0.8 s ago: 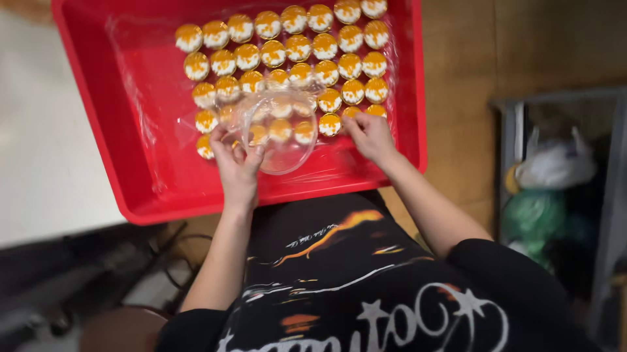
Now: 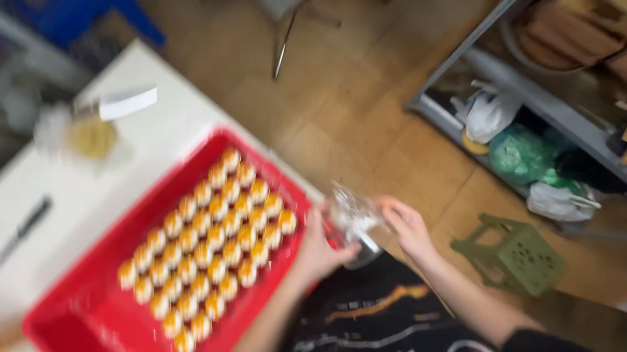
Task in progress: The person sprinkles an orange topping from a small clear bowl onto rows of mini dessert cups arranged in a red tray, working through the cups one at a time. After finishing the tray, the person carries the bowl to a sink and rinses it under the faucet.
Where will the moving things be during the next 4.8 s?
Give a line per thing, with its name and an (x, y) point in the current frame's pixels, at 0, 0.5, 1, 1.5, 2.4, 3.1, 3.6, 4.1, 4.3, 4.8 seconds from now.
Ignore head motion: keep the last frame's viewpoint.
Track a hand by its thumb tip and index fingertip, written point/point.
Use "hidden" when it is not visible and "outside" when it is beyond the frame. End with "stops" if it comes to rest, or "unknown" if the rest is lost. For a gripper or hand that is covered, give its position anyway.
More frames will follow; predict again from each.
small clear plastic bowl: (355, 238) (437, 128) (428, 31) outside outside outside outside stops
crumpled clear plastic wrap: (351, 209) (418, 113) (408, 26) outside outside hidden hidden hidden hidden hidden
left hand: (359, 247)/(328, 202) (417, 134)/(394, 123) (406, 39)/(393, 38) outside outside outside outside outside outside outside
right hand: (385, 211)/(374, 205) (423, 135)/(419, 127) (449, 29)/(445, 19) outside outside outside outside outside outside outside

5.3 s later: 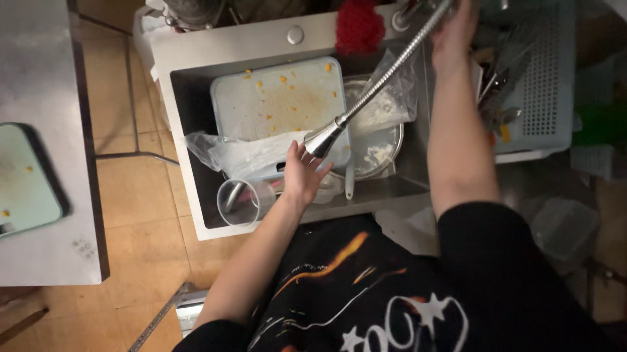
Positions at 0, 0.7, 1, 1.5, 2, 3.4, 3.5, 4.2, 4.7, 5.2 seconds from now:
red mesh scrubber: (360, 27) (360, 27) (360, 27) (360, 27) (342, 51) (309, 136) (312, 139) (320, 162) (311, 151) (339, 23)
left hand: (294, 141)/(313, 137) (258, 139)/(275, 129) (259, 146)/(276, 136) (302, 110)/(317, 107) (267, 122)/(302, 118) (300, 116)/(312, 115) (303, 111)/(314, 111) (312, 129)/(324, 138) (309, 125)/(318, 142) (352, 34)/(340, 5)

